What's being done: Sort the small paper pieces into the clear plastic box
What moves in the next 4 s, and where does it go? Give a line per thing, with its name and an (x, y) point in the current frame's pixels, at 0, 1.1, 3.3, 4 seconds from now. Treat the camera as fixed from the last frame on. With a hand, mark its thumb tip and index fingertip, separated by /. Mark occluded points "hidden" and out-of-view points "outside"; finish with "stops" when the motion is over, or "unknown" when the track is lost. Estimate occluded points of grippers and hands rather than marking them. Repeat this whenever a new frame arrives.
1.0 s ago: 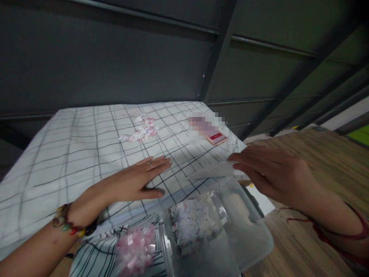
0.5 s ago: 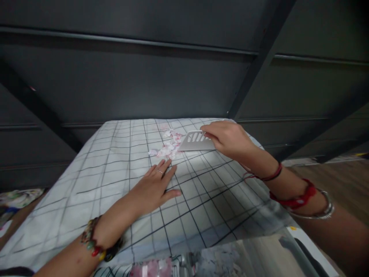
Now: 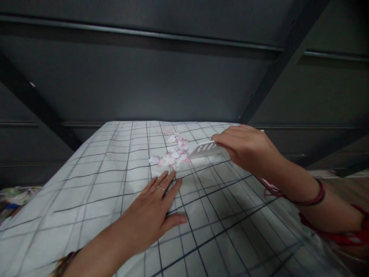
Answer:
white slotted plastic scraper: (209, 149) (212, 148) hidden (221, 163)
left hand: (189, 218)/(182, 183) (182, 216)/(183, 185) (181, 206)/(184, 182) (180, 204)/(184, 182)

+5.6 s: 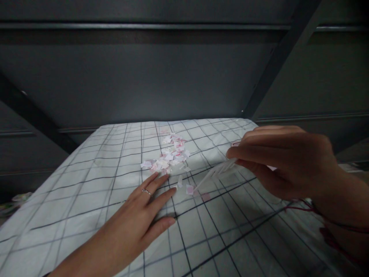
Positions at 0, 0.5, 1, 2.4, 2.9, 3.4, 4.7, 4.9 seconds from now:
white slotted plastic scraper: (219, 172) (214, 170) (208, 166) (215, 165) (215, 165) (218, 153) (211, 161) (205, 166)
left hand: (171, 215)/(178, 192) (175, 217)/(185, 192) (183, 220)/(191, 194) (179, 218)/(192, 194) (175, 212)/(183, 188) (174, 211)/(180, 188) (173, 204)/(173, 185) (172, 201)/(172, 185)
right hand: (241, 155)/(230, 165) (237, 157)/(223, 165) (235, 154)/(222, 164) (235, 152)/(225, 162) (237, 150)/(228, 159) (238, 144)/(231, 153) (235, 150)/(223, 159) (227, 155)/(213, 160)

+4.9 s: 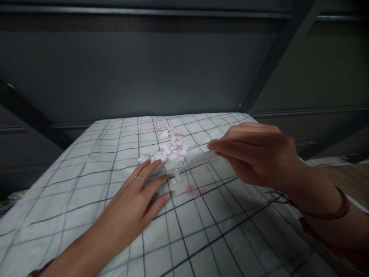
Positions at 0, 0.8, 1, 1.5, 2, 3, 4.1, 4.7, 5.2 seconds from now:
white slotted plastic scraper: (202, 158) (215, 160) (220, 153) (218, 158) (217, 162) (198, 163) (216, 165) (211, 167) (206, 159)
right hand: (224, 147)/(210, 152) (236, 144)/(233, 156) (239, 142)/(233, 153) unknown

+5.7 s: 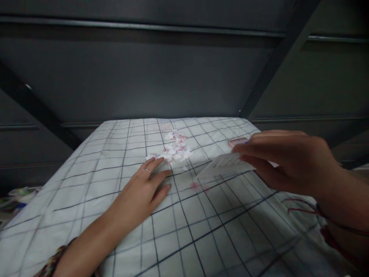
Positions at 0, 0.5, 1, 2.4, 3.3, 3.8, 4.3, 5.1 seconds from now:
white slotted plastic scraper: (224, 165) (232, 175) (222, 166) (205, 237) (212, 179) (205, 138) (209, 141) (213, 142)
left hand: (168, 185)/(171, 175) (169, 190)/(170, 175) (168, 189)/(171, 175) (107, 256)/(120, 206) (132, 212)/(124, 181) (177, 178)/(164, 145) (177, 182)/(166, 149) (176, 182)/(166, 150)
right hand: (245, 153)/(236, 157) (263, 175)/(243, 171) (245, 152)/(226, 160) (241, 238)/(218, 229) (228, 166)/(217, 165) (218, 128)/(207, 130) (226, 132)/(210, 133) (229, 134)/(216, 137)

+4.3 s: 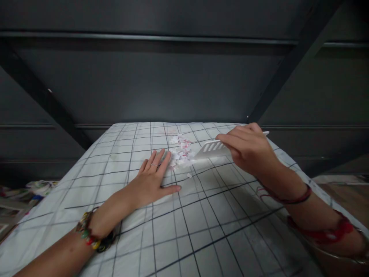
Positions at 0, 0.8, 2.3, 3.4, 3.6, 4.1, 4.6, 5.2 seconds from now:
white slotted plastic scraper: (214, 149) (218, 151) (212, 167) outside hidden (266, 204) (214, 148) (222, 155)
left hand: (180, 187)/(171, 154) (179, 188)/(171, 155) (181, 201)/(176, 159) (187, 261)/(209, 190) (187, 264)/(211, 192) (192, 212)/(194, 172) (182, 184)/(169, 157) (180, 185)/(168, 157)
right hand: (232, 141)/(215, 142) (235, 144)/(222, 147) (229, 156)/(218, 160) unknown

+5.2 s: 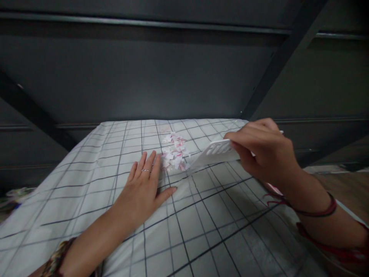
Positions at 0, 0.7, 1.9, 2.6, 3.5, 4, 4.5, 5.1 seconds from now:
white slotted plastic scraper: (217, 152) (212, 158) (214, 148) (219, 152) (215, 162) (214, 157) (217, 158) (217, 163)
right hand: (234, 142)/(223, 146) (234, 148)/(220, 152) (234, 142)/(222, 143) (238, 143)/(227, 146) (237, 150)/(224, 155) (240, 147)/(226, 152) (241, 148)/(228, 153) (240, 151)/(228, 157)

